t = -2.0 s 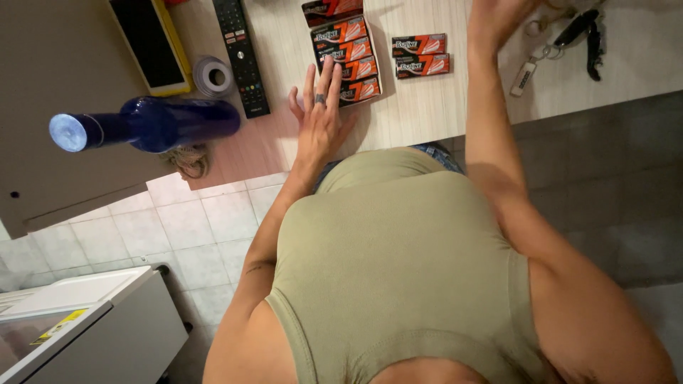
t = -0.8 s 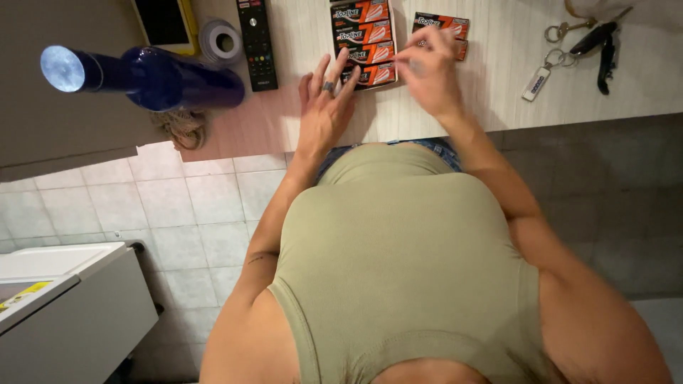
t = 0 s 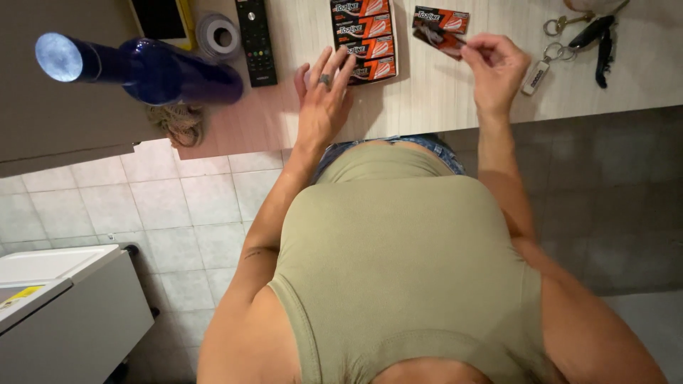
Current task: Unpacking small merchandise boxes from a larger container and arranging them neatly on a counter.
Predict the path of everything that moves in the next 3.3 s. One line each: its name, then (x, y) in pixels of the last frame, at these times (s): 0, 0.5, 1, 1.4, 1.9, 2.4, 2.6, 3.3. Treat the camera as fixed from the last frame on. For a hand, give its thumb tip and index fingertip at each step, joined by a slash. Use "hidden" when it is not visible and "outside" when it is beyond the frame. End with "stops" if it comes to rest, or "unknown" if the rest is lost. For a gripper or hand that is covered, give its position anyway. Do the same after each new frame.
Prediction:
orange gum display box: (364, 39) (363, 41) (367, 41) (365, 41) (365, 43) (378, 40) (377, 50) (369, 20)
orange and black gum pack: (441, 42) (366, 48) (368, 50) (368, 50) (367, 51) (371, 51) (370, 56) (366, 11)
orange and black gum pack: (441, 19) (441, 19) (439, 18) (365, 28) (366, 29) (382, 34) (388, 47) (371, 33)
left hand: (344, 83)/(354, 59) (347, 84)/(356, 71) (344, 84)/(358, 76) (344, 86)/(354, 63) (374, 85)/(330, 26) (361, 82)/(343, 9) (344, 77)/(353, 7) (326, 41)/outside
right hand: (455, 49)/(461, 43) (393, 49)/(393, 43) (441, 22)/(451, 16) (374, 48)/(377, 36) (397, 58)/(392, 47) (407, 69)/(396, 59) (454, 36)/(444, 32) (377, 62)/(401, 11)

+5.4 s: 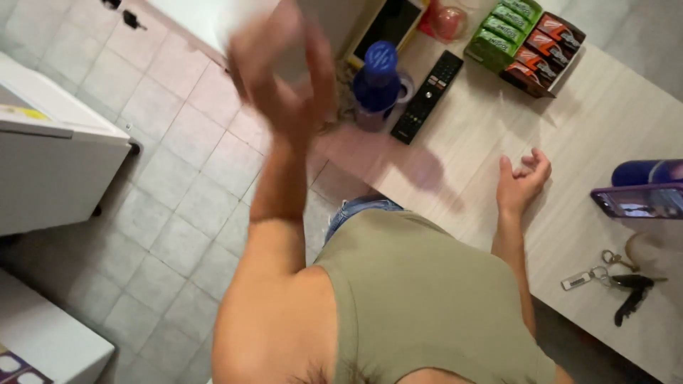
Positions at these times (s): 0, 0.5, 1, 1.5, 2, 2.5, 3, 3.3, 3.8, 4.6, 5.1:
black Mentos display box: hidden hidden hidden (481, 178) (487, 153) (483, 147) (505, 151) (486, 147) (494, 151) (490, 152) (483, 150)
black Mentos roll: hidden hidden hidden hidden hidden hidden (506, 146) (544, 176) stops
black Mentos roll: hidden hidden hidden hidden hidden hidden hidden hidden (547, 177) (534, 192) (540, 185)
right hand: (505, 156)/(535, 147) (495, 181)/(516, 171) (511, 202)/(530, 193) (489, 228)/(511, 201) (482, 196)/(497, 180) (500, 193)/(508, 179) (519, 173)/(533, 162) (555, 186)/(564, 180) (539, 179)/(546, 172) (534, 201)/(546, 191) (543, 192)/(552, 190)

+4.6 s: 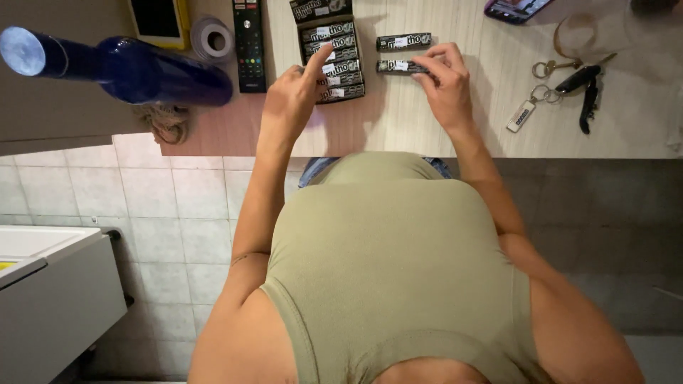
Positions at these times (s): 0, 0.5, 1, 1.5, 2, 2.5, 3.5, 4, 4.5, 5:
black Mentos display box: (332, 53) (330, 55) (328, 46) (331, 52) (331, 50) (326, 47) (331, 51) (315, 56) (317, 60) (322, 57)
black Mentos roll: (403, 42) (403, 42) (403, 42) (403, 42) (400, 23) (396, 5) (396, 5) (396, 5) (396, 5) hidden
black Mentos roll: (402, 66) (403, 55) (404, 56) (404, 56) (400, 35) (396, 18) stops
black Mentos roll: hidden hidden (374, 82) (403, 70) (401, 48) (396, 31) stops
black Mentos roll: hidden hidden hidden hidden (346, 68) (404, 45) (394, 45) stops
left hand: (315, 91)/(330, 48) (306, 83)/(340, 43) (344, 89)/(369, 62) (321, 91)/(333, 80) (308, 80)/(340, 55) (378, 51)/(392, 39) (332, 57)/(325, 38) (340, 65)/(313, 42) (337, 64)/(304, 35) (344, 60)/(311, 44)
right hand: (412, 75)/(412, 58) (413, 60)/(417, 53) (381, 84)/(380, 69) (410, 76)/(415, 68) (403, 56)/(413, 17) (421, 58)/(439, 5) (371, 56)/(377, 53) (355, 94)/(358, 68) (351, 103)/(355, 67) (351, 104)/(355, 71)

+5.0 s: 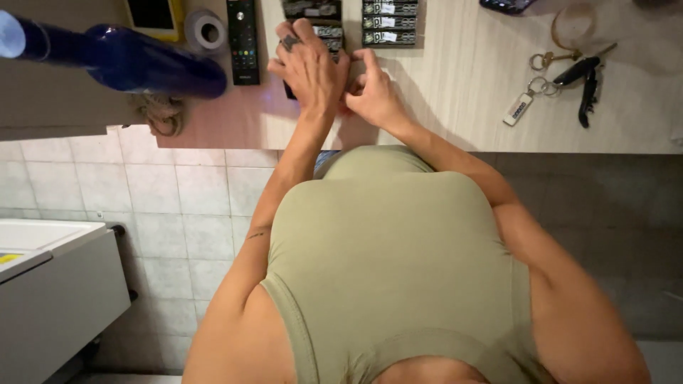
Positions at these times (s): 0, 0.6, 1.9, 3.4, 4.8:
black Mentos display box: (317, 47) (328, 44) (330, 48) (329, 37) (322, 49)
black Mentos roll: hidden (329, 29) (401, 54) (394, 44) (394, 44)
black Mentos roll: hidden hidden (334, 26) (398, 70) (394, 58)
left hand: (339, 50)/(306, 33) (314, 62)/(310, 36) (307, 24)/(321, 11) (337, 42)/(339, 44) (315, 53)/(318, 44)
right hand: (346, 94)/(350, 60) (341, 94)/(352, 44) (407, 66)/(415, 45) (406, 75)/(412, 68) (407, 84)/(414, 71)

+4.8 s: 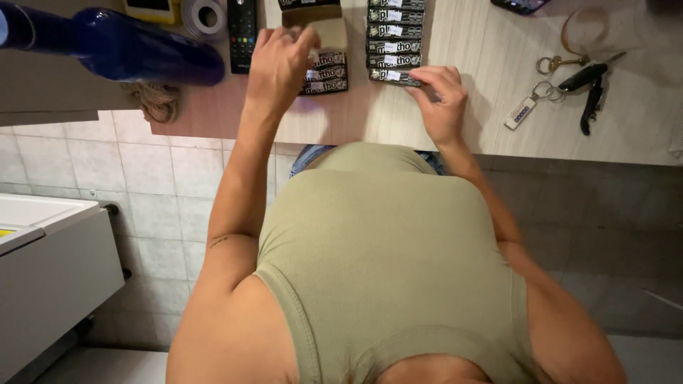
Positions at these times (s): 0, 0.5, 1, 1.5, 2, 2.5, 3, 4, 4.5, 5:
black Mentos display box: (317, 46) (318, 47) (307, 56) (316, 60) (307, 63) (313, 68) (312, 66) (303, 56) stops
black Mentos roll: (395, 76) (391, 73) (379, 80) (379, 80) (379, 80) (379, 80) (379, 80) (379, 80) (367, 78) (304, 42)
black Mentos roll: (327, 60) (327, 61) (374, 88) (385, 94) (370, 94) (376, 92) (380, 91) (319, 68) (324, 65) (324, 65)
black Mentos roll: (326, 73) (326, 73) (326, 75) (326, 77) (374, 103) (317, 72) (323, 81) stops
left hand: (310, 49)/(313, 41) (311, 57)/(319, 40) (369, 88)/(365, 75) (310, 85)/(316, 59) (337, 95)/(349, 82) (313, 103)/(296, 69) (304, 98)/(306, 94) (292, 93)/(306, 85) (299, 95)/(301, 72) (303, 92)/(301, 76)
right hand: (403, 86)/(410, 74) (399, 80)/(407, 68) (381, 88)/(381, 74) (393, 100)/(395, 90) (375, 100)/(376, 88) (331, 76)/(328, 63) (372, 86)/(376, 81) (323, 69)/(324, 57) (387, 87)/(392, 72) (332, 48)/(329, 35)

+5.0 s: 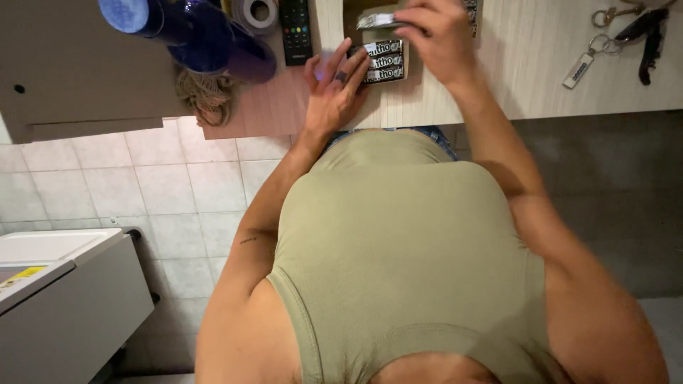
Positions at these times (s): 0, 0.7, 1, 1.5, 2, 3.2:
black Mentos display box: (374, 38) (378, 24) stops
black Mentos roll: (456, 16) (456, 16) (456, 16) (456, 16) (448, 15) (378, 7)
black Mentos roll: (455, 31) (450, 31) (448, 35) (376, 16) (377, 18) hidden
left hand: (366, 77)/(369, 60) (380, 84)/(374, 38) (378, 84)/(371, 37) (380, 78)/(371, 36) (378, 84)/(373, 36) (383, 84)/(371, 34)
right hand: (400, 27)/(400, 12) (459, 39)/(467, 17) (457, 48)/(466, 26) (382, 19)/(382, 4) (448, 17)/(456, 2) (392, 24)/(371, 6)

